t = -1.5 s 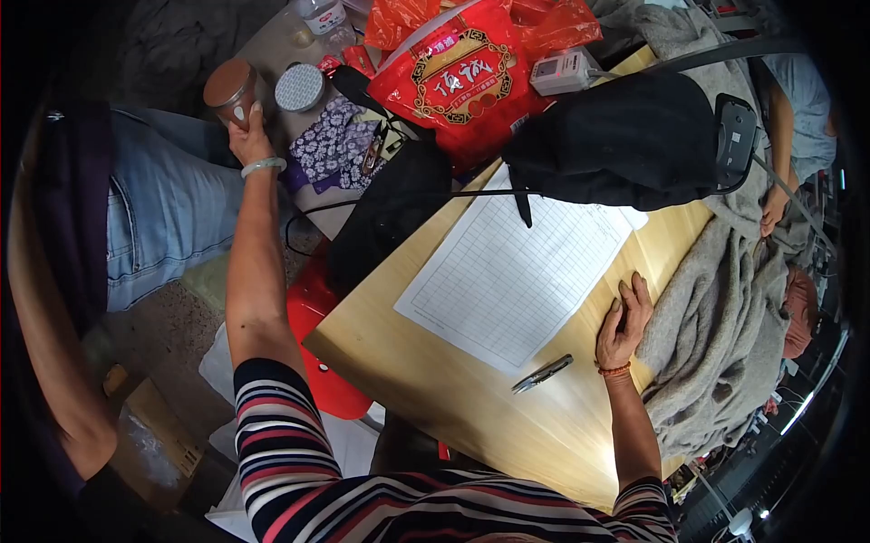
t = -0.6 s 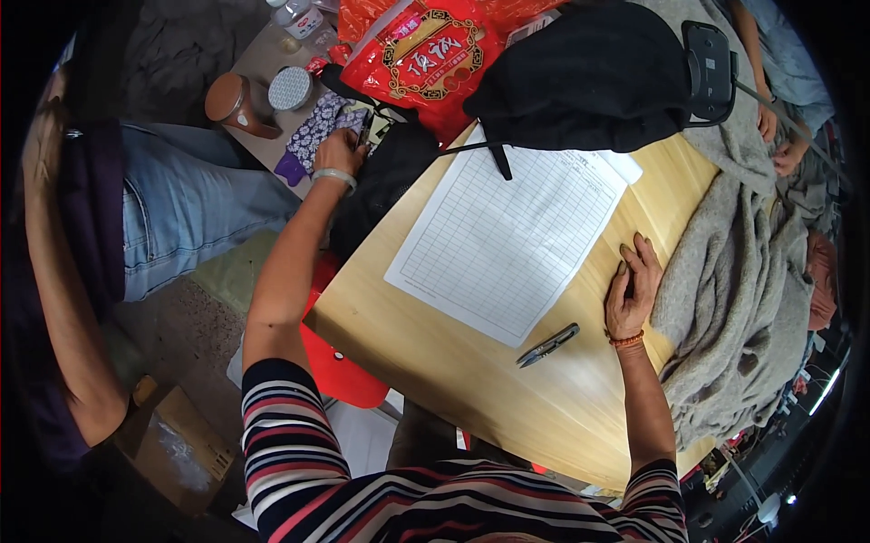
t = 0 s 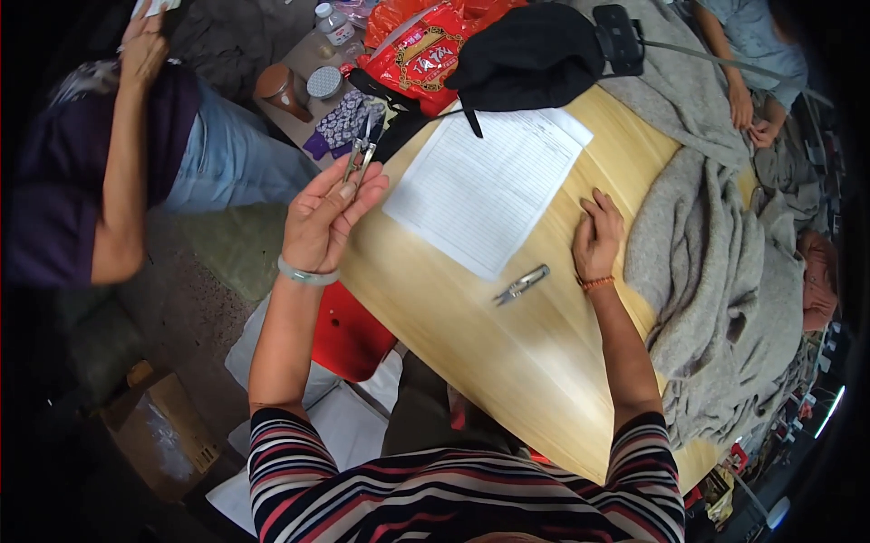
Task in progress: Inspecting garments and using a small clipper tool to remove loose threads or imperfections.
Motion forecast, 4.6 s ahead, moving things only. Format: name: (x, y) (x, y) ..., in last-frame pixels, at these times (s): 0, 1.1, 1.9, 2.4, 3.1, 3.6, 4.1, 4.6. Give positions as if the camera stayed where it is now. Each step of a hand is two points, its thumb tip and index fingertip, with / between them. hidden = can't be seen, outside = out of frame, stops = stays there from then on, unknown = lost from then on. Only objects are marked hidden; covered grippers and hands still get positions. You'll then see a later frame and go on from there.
metal thread snips: (363, 149) (557, 376) (565, 395) (581, 395) (569, 386) (557, 437) (503, 500) (492, 495)
large white wheeled bin: (302, 482) (324, 498) (333, 489) (338, 492) (345, 509) (336, 497) stops
left hand: (345, 187)/(356, 158) (369, 503)/(342, 493) (384, 519)/(360, 517) (383, 523)/(365, 521) (382, 519)/(360, 516) (367, 497)/(338, 500) (344, 488)/(333, 486) (317, 503)/(311, 500)
right hand: (592, 218)/(587, 203) (550, 376)/(555, 364) (559, 393)/(563, 390) (571, 396)/(572, 388) (558, 389)/(557, 372) (547, 432)/(539, 421) (496, 494)/(489, 483) (487, 488)/(482, 480)

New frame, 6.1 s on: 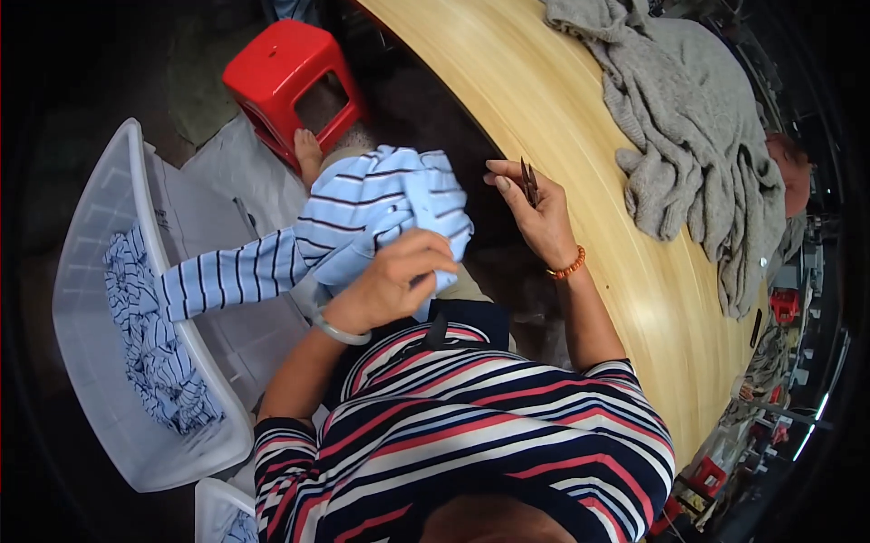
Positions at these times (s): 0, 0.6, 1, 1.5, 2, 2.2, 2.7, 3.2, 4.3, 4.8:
metal thread snips: (529, 183) (396, 208) (415, 192) (426, 193) (403, 204) (399, 203) (397, 202) (422, 185) (400, 191) (399, 194)
light blue striped shirt: (374, 217) (357, 232) (361, 218) (364, 219) (366, 216) (366, 215) (368, 216) (367, 216) hidden (366, 214)
left hand: (429, 275)/(451, 269) (354, 263)/(344, 255) (388, 250)/(380, 223) (367, 220)/(376, 210) (369, 220)/(379, 214) (371, 218)/(381, 210) stops
right hand: (500, 180)/(492, 165) (399, 219)/(380, 206) (401, 201)/(391, 197) (424, 201)/(413, 183) (405, 217)/(388, 189) (403, 216)/(385, 187) (401, 210)/(388, 193) (407, 199)/(396, 162) (404, 201)/(387, 182) (397, 208)/(383, 185)

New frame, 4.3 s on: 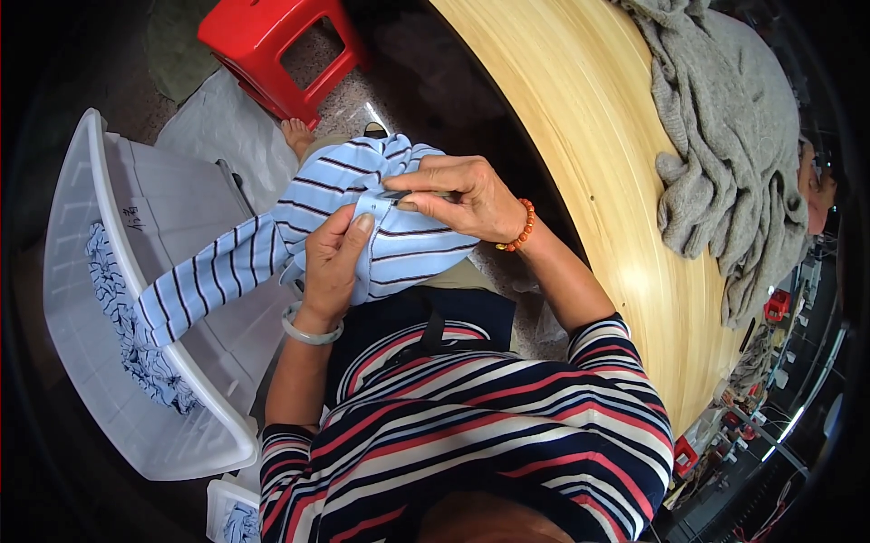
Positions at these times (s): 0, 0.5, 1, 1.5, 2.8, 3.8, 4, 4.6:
metal thread snips: (408, 195) (407, 199) (409, 160) (398, 200) (414, 157) (390, 200) (400, 195) (393, 205)
right hand: (413, 208)/(392, 183) (404, 217)/(386, 186) (394, 182)/(388, 167) (402, 211)/(378, 181) (398, 172)/(402, 163) (397, 213)/(379, 183) (401, 209)/(384, 178) (402, 215)/(381, 188)

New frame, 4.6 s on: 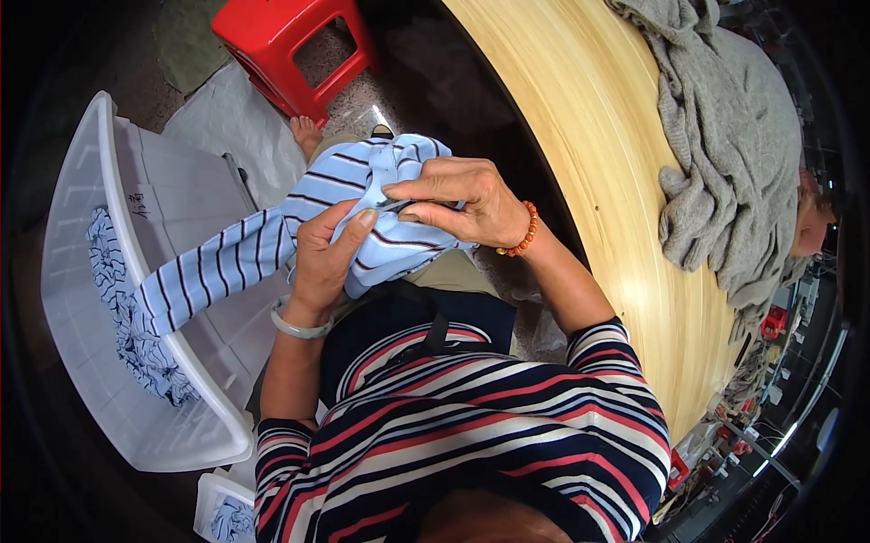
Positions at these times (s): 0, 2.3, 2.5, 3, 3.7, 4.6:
metal thread snips: (405, 205) (406, 184) (399, 186) (397, 186) (417, 176) (422, 156)
left hand: (370, 215)/(382, 206) (350, 197)/(368, 183) (352, 198)/(370, 183) (353, 196)/(371, 182) (355, 197)/(375, 182) (344, 207)/(353, 190)
right hand: (413, 216)/(394, 188) (416, 200)/(398, 160) (409, 200)/(389, 163) (408, 198)/(390, 167) (416, 190)/(402, 159) (399, 172)/(399, 162)

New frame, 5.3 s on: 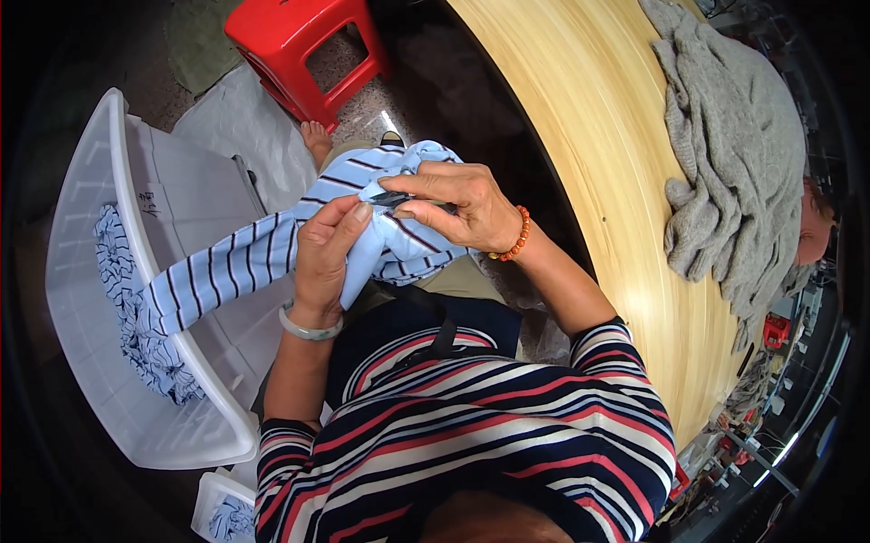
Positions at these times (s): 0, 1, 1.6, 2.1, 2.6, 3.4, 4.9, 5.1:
metal thread snips: (404, 201) (508, 167) (709, 128) (655, 105) (598, 88) outside (459, 62) (465, 58)
light blue striped shirt: (375, 220) (390, 212) (443, 219) (405, 258) (439, 184) (497, 24) (411, 162) (414, 177)
left hand: (363, 209)/(373, 198) (412, 250)/(389, 188) (380, 255)/(359, 207) (402, 203)/(405, 185) (440, 207)/(410, 144) (382, 215)/(381, 188) (438, 190)/(384, 101) (443, 182)/(388, 121)
right hand: (408, 213)/(391, 181) (481, 172)/(476, 153) (678, 125)/(657, 82) (441, 260)/(436, 179) (545, 136)/(545, 99) outside (431, 173)/(413, 146) (419, 130)/(414, 136)

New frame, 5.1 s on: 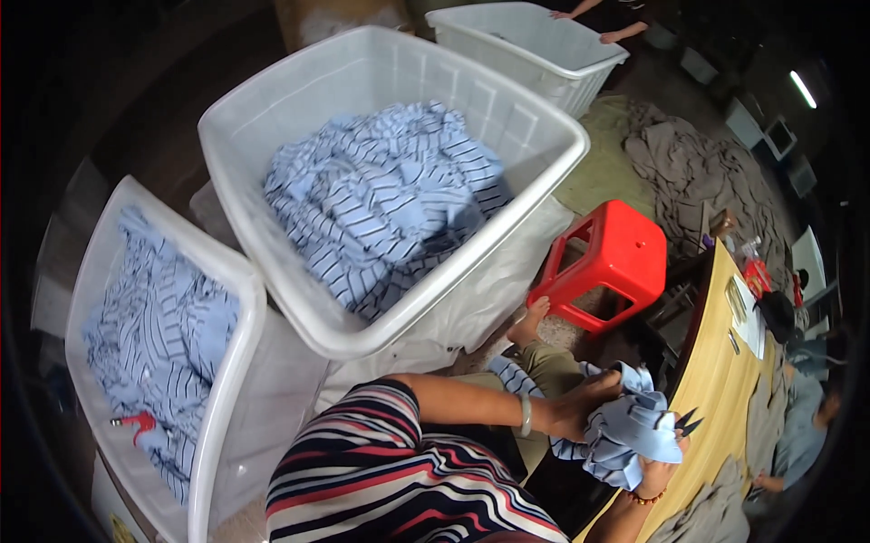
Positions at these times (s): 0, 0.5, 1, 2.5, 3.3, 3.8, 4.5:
large white wheeled bin: (394, 197) (394, 197) (394, 197) (394, 197) (406, 195) (415, 187) (392, 182)
light blue striped shirt: (618, 428) (616, 427) (717, 439) (716, 415) (714, 416) (708, 428) (714, 419)
left hand: (605, 437)/(628, 400) (580, 432)/(606, 395) (567, 400)/(586, 379) (657, 293)/(662, 275) (399, 233)/(402, 236) (425, 226)/(422, 237) (379, 282)/(394, 237)
right hand: (660, 428)/(645, 423) (664, 442)/(665, 424) unknown

